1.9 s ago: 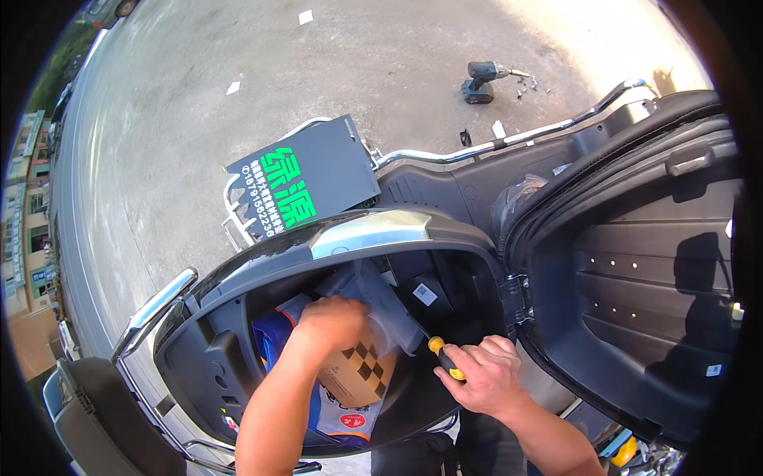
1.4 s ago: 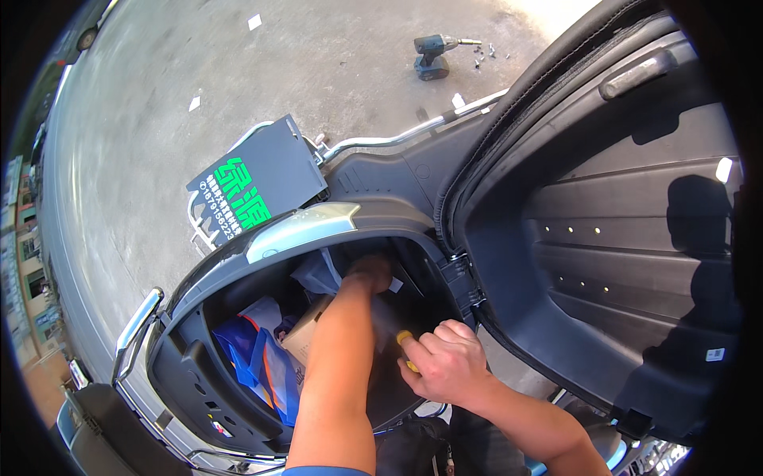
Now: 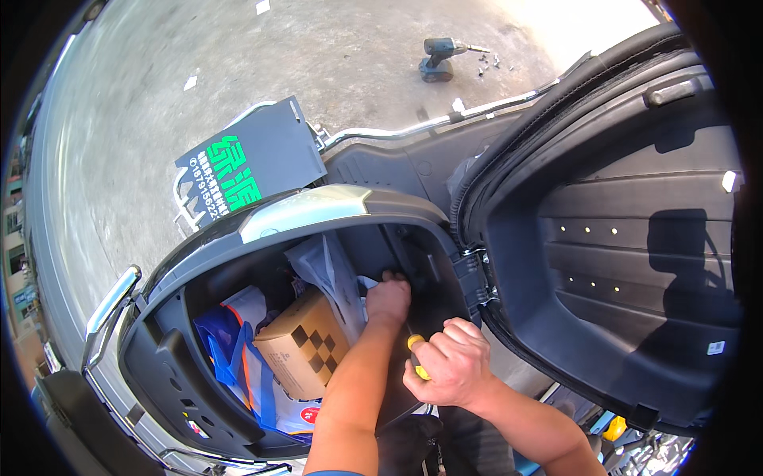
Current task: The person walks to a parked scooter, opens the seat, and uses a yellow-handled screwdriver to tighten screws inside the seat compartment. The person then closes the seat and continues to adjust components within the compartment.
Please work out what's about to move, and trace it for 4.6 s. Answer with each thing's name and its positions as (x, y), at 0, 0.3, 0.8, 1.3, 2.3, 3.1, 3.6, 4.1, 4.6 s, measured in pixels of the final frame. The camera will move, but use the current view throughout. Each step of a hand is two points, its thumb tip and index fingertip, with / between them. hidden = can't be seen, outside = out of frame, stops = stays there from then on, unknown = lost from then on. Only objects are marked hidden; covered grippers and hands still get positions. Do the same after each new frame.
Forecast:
yellow-handled screwdriver: (417, 346) (418, 350) (438, 337) (426, 326) (417, 281) (419, 273) (409, 251) (407, 257) (398, 249)
left hand: (396, 289)/(395, 285) (401, 292)/(398, 288) (409, 277)/(404, 278) (394, 251)/(396, 251) (405, 242)/(402, 235) (399, 233)/(392, 219) (394, 223)/(391, 209) (411, 241)/(406, 243) (415, 230)/(410, 218)
right hand: (415, 361)/(417, 349) (419, 362)/(426, 354) (433, 355)/(438, 345) (429, 348)/(433, 334) (435, 307)/(421, 286) (436, 293)/(428, 274) (419, 265)/(420, 244) (423, 259)/(424, 247) (417, 259)/(409, 243)

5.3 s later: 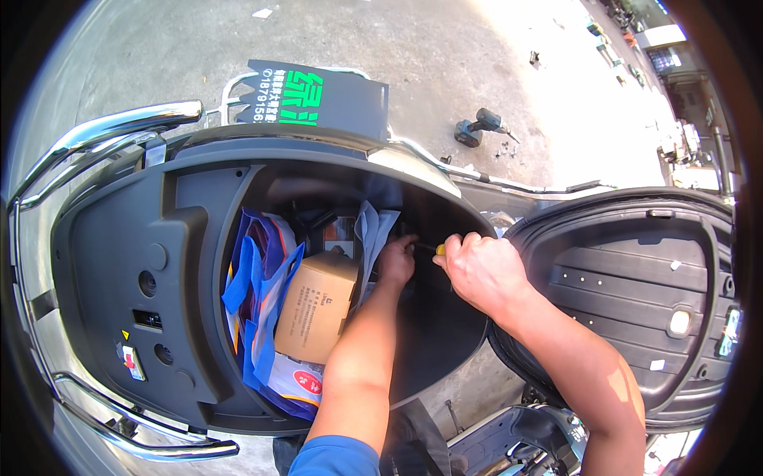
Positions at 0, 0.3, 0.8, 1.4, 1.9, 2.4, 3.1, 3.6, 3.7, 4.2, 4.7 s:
yellow-handled screwdriver: (441, 250) (442, 250) (430, 254) (440, 254) (439, 254) (449, 294) (445, 307) (439, 316) (440, 314) (447, 308) (445, 305)
left hand: (409, 245)/(414, 236) (395, 248)/(392, 242) (405, 265)/(404, 268) (406, 280)/(402, 274) (409, 284)/(405, 275) (412, 289)/(406, 278) (409, 293)/(406, 282) (405, 301)/(402, 290) (405, 302)/(402, 291) (406, 299)/(404, 287) (408, 296)/(402, 285)
right hand: (447, 261)/(464, 254) (450, 263)/(464, 255) (428, 271)/(445, 255) (454, 275)/(458, 253) (441, 275)/(451, 260) (459, 310)/(466, 289) (457, 330)/(459, 306) (459, 350)/(454, 329) (457, 348)/(454, 327) (464, 338)/(455, 316) (461, 336)/(454, 316)

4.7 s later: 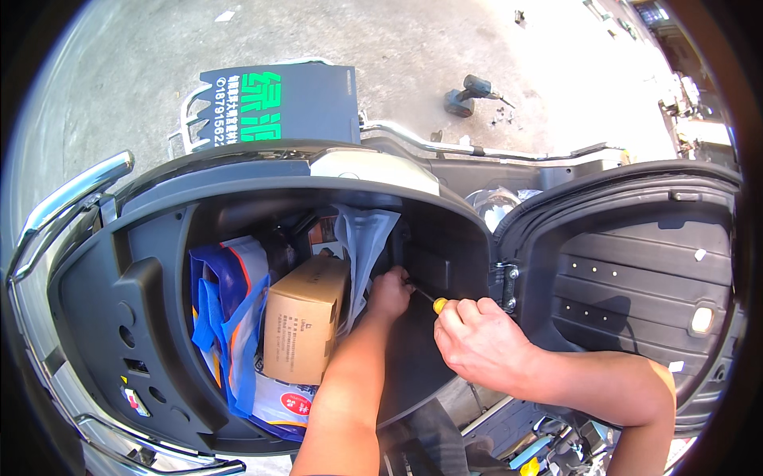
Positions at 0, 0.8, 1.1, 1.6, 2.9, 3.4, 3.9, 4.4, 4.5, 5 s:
yellow-handled screwdriver: (441, 306) (436, 296) (434, 297) (424, 294) (430, 296) (434, 297) (432, 296) (434, 301) (429, 299) hidden
left hand: (411, 287)/(403, 277) (411, 284)/(401, 275) (411, 284)/(402, 274) (411, 285)/(402, 273) (411, 286)/(401, 274) (410, 284)/(401, 274) (406, 285)/(405, 273) (340, 409)/(334, 402) (250, 439)/(245, 435) (155, 450)/(148, 440)
right hand: (460, 339)/(451, 317) (460, 320)/(452, 298) (449, 326)/(438, 304) (444, 324)/(431, 304) (447, 314)/(439, 297) (447, 321)/(438, 304) (449, 315)/(441, 294) (441, 311)/(436, 297) (435, 309)/(434, 295) (424, 306)/(436, 286)

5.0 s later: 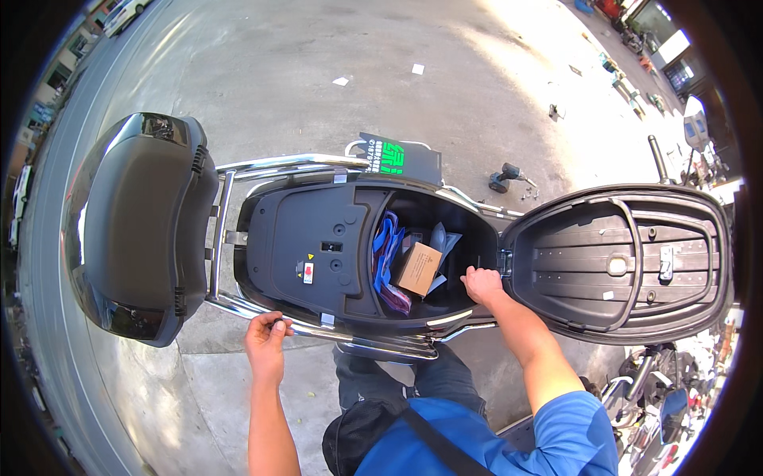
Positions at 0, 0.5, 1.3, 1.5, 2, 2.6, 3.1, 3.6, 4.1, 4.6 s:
left hand: (281, 321)/(279, 314) (321, 277)/(317, 270) (336, 269)/(335, 264) stops

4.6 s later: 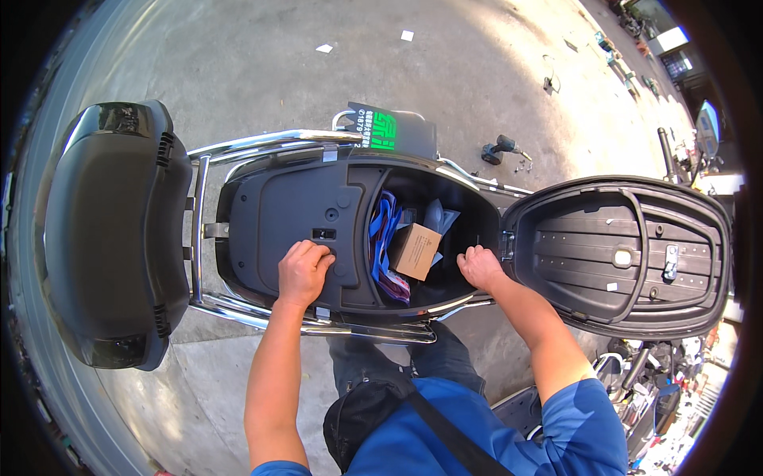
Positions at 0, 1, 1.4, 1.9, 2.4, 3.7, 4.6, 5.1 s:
right hand: (462, 262)/(470, 257) (476, 237)/(481, 230) (480, 235)/(483, 228) (478, 234)/(481, 227) (474, 236)/(471, 228) (469, 232)/(471, 224) (465, 233)/(475, 231) (471, 225)/(477, 234)

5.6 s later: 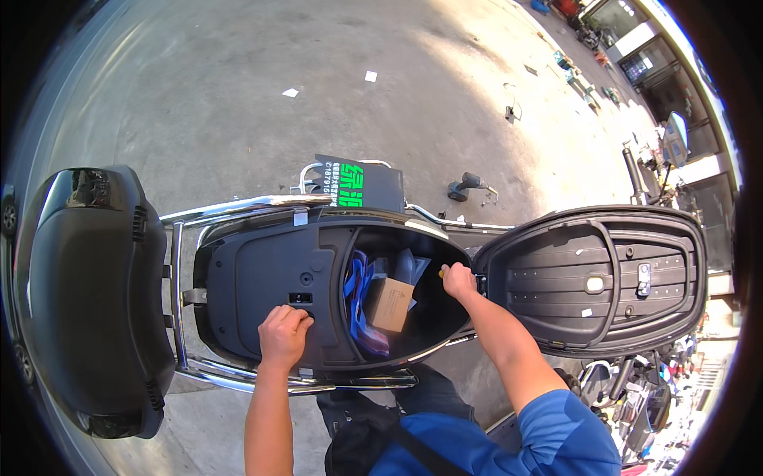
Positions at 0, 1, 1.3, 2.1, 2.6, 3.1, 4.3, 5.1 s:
yellow-handled screwdriver: (442, 274) (440, 273) (440, 272) (440, 273) hidden hidden hidden (398, 317)
right hand: (444, 272)/(452, 275) (441, 283)/(445, 277) (442, 278)/(445, 269) (440, 276)/(449, 274) (437, 275)/(442, 266) (438, 273)/(446, 273) (440, 278)/(444, 268) (407, 329)/(418, 302)

